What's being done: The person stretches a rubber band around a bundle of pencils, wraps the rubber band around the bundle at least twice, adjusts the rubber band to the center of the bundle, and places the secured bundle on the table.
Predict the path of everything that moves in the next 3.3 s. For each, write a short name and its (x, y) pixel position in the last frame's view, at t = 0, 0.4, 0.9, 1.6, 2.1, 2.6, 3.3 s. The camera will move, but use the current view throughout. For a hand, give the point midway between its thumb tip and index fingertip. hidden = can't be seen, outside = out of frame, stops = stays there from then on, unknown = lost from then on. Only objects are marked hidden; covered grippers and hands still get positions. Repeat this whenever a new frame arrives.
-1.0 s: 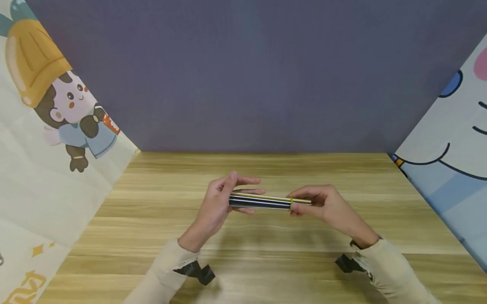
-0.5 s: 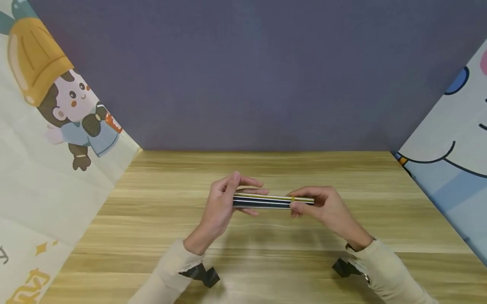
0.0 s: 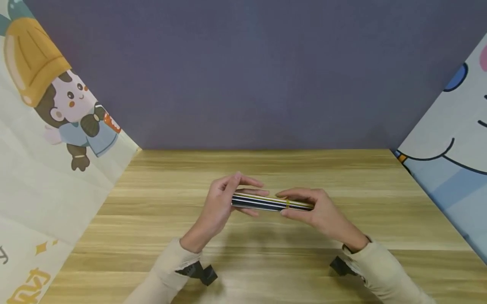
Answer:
bundle of pencils: (272, 203) (273, 207) (275, 209) (275, 213) (277, 219) stops
yellow rubber band: (288, 203) (287, 208) (289, 209) (284, 215) (290, 221) (284, 214) (276, 216)
left hand: (251, 180) (253, 184) (257, 187) (262, 191) (270, 200) (262, 191) (256, 198)
right hand: (284, 206) (281, 213) (288, 217) (284, 224) (278, 228) (286, 226) (294, 218)

